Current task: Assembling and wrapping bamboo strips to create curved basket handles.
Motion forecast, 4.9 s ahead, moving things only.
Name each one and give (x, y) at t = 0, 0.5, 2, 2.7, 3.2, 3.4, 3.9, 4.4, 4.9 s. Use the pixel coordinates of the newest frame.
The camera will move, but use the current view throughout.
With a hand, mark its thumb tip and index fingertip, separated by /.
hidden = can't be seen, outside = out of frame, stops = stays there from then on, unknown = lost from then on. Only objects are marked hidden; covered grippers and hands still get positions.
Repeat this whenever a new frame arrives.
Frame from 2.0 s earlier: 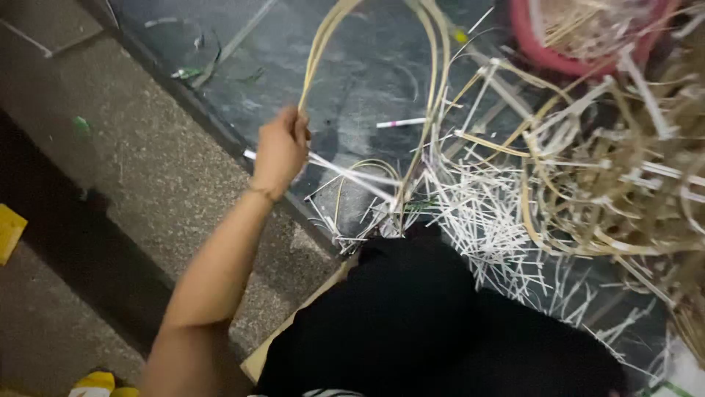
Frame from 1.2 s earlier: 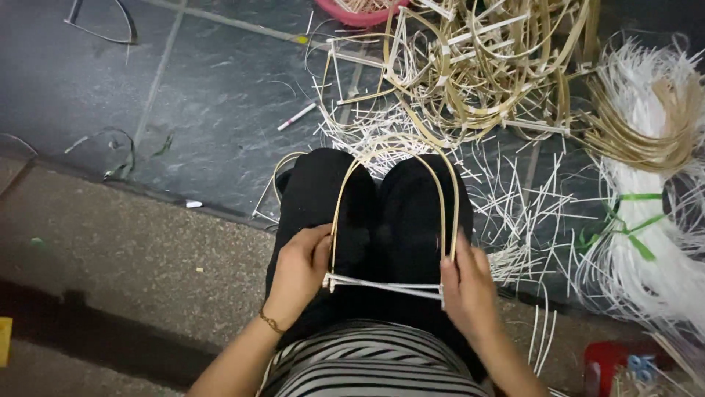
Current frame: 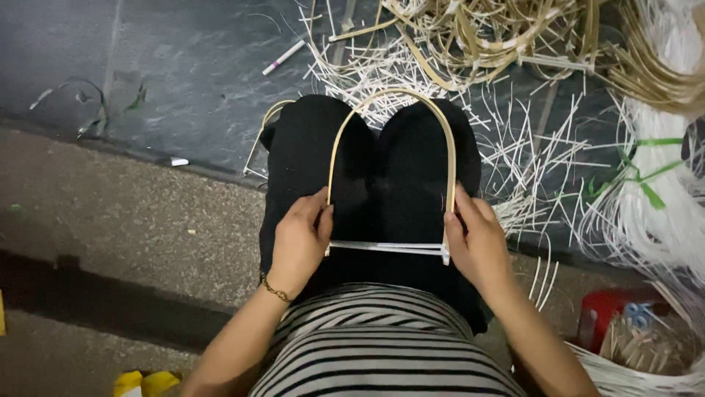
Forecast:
curved bamboo handle frames with white crossbars: (391, 173) (391, 169) (385, 170) (392, 162) (392, 167) (388, 167) (381, 167) (402, 168) (358, 155)
left hand: (330, 209)/(326, 190) (330, 210)/(327, 192) (321, 211)/(320, 193) (327, 167)/(329, 150) (339, 180)/(338, 154) (334, 141)/(342, 157) (344, 151)/(342, 150) (360, 169)/(360, 149) (309, 150)/(308, 137)
right hand: (449, 216)/(457, 182) (449, 211)/(456, 175) (445, 223)/(445, 198) (441, 190)/(450, 173) (437, 191)/(450, 178) (426, 191)/(453, 159) (424, 170)/(430, 168) (451, 214)/(461, 202) (550, 272)/(552, 269)

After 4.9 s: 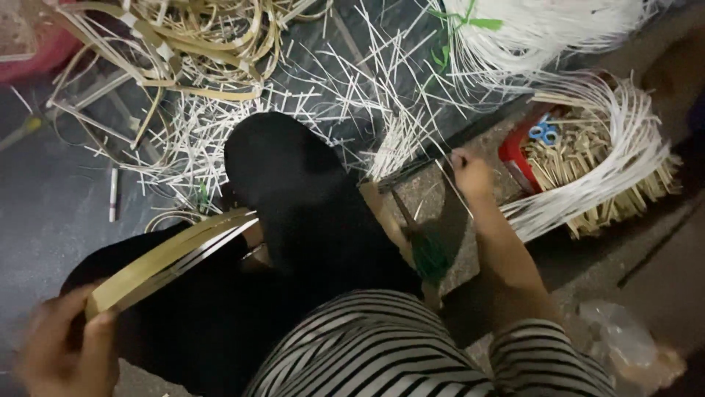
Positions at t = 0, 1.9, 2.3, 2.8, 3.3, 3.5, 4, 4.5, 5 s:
curved bamboo handle frames with white crossbars: (171, 259) hidden (196, 224) (173, 293) (162, 298) (163, 297) (155, 304) (160, 306) (173, 312)
white wrapping strip: hidden hidden (507, 125) (248, 213) (275, 271) (262, 306) (256, 320) (170, 260) (202, 219)
right hand: (455, 158)/(455, 154) (505, 203)/(511, 217) (456, 146)/(452, 147) (232, 230)/(227, 224) (237, 287)/(223, 286) (213, 305)/(197, 305) (184, 306)/(172, 324) (116, 305)/(138, 293) (196, 218)/(219, 214)

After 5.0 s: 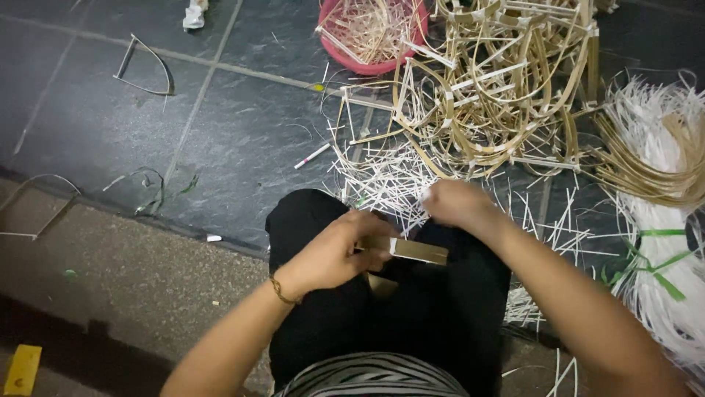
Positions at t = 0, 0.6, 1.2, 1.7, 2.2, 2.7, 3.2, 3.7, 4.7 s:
white wrapping strip: (419, 210) (411, 311) (381, 238) (397, 247) (423, 244) (393, 247) (427, 247) (391, 248) (397, 278)
left hand: (385, 257)/(394, 231) (389, 256)/(398, 242) (386, 265)/(398, 241) (393, 251)/(400, 238) (389, 271)/(401, 242) (392, 254)/(397, 238) (390, 269)/(402, 239) (388, 256)/(396, 240) (394, 256)/(398, 238)
right hand: (418, 205)/(431, 216) (401, 286)/(404, 281) (415, 200)/(413, 206) (405, 276)/(395, 275) (406, 210)/(410, 220) (401, 275)/(403, 276) (405, 210)/(405, 217) (399, 278)/(396, 277) (404, 284)/(394, 281)

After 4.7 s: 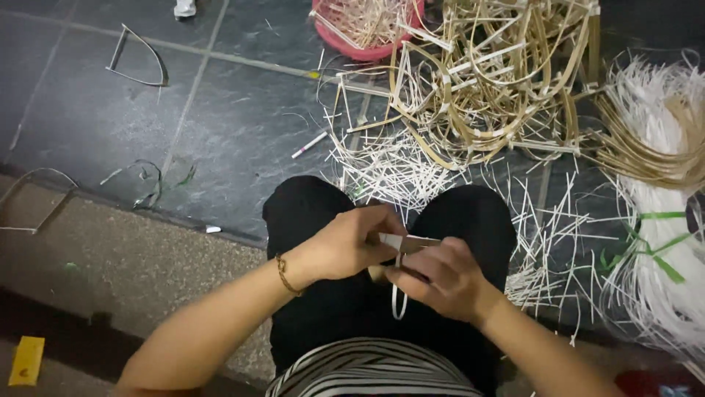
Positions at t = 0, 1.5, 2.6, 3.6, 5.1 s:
white wrapping strip: (397, 276) (405, 296) (398, 274) (445, 227) (433, 229)
left hand: (393, 254)/(397, 235) (382, 261)/(397, 246) (388, 258)/(398, 244) (415, 254)/(396, 237) (412, 255)/(392, 224)
right hand: (403, 282)/(394, 279) (398, 290)/(395, 285) (405, 282)/(402, 276) (411, 230)/(404, 217) (402, 232)/(396, 212)

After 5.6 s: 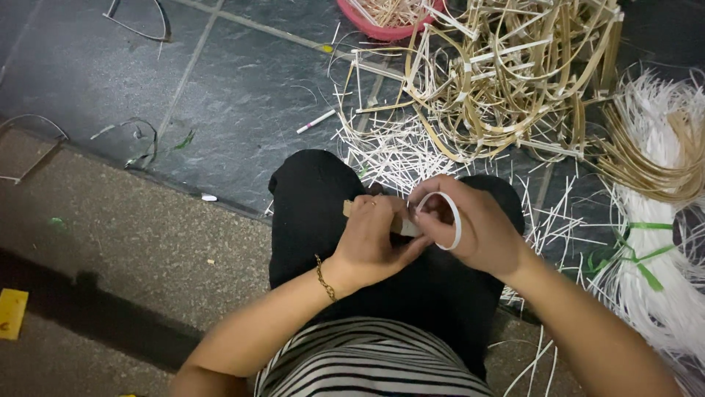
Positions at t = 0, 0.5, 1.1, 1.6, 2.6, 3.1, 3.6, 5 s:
white wrapping strip: (449, 213) (450, 213) (444, 205) (433, 206) (398, 193) (397, 180) (402, 193) (397, 202)
left hand: (426, 245)/(408, 212) (425, 244)/(406, 215) (423, 245)/(406, 212) (422, 246)/(405, 212) (413, 210)/(393, 187) (410, 208)/(392, 184) (409, 218)/(394, 193) (409, 228)/(394, 206)
right hand: (418, 215)/(416, 198) (421, 221)/(413, 203) (416, 222)/(409, 205) (416, 223)/(412, 210) (415, 237)/(414, 229) (440, 203)/(443, 199) (425, 183)/(420, 182) (405, 218)/(412, 226)

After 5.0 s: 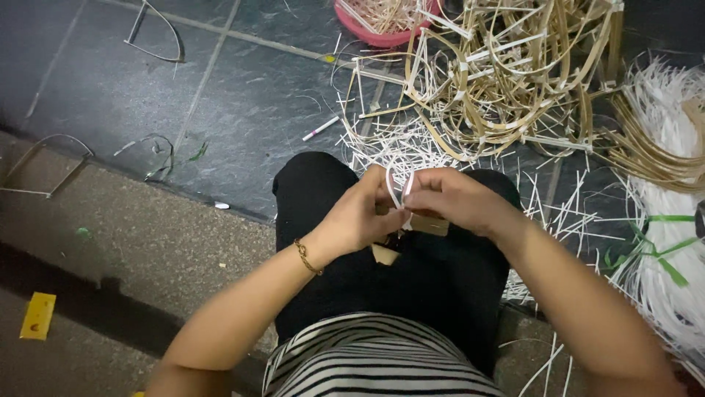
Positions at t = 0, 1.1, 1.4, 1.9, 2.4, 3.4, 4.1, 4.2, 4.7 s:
curved bamboo handle frames with white crossbars: (410, 222) (413, 222) (399, 256) (384, 277) (387, 254) (396, 219) (389, 223) stops
white wrapping strip: (397, 191) (378, 125) (414, 195) (408, 227) (405, 222) (415, 209) (430, 210) stops
green-handled scissors: hidden (499, 369) (523, 290) (483, 233) hidden hidden hidden hidden hidden
left hand: (409, 216)/(394, 195) (404, 157)/(407, 148) (419, 185)/(429, 174) (405, 216)/(415, 220) (423, 195)/(436, 188) (410, 235)/(410, 210) (411, 246)/(390, 213) (411, 246)/(389, 212) (410, 245)/(392, 217)
right hand: (406, 206)/(413, 214) (484, 388)/(506, 370) (495, 288)/(522, 243) (465, 281)/(493, 225) (530, 301)/(554, 292) (439, 178)/(435, 183) (408, 206)/(409, 189) (410, 201)/(413, 184) (405, 219)/(401, 201)

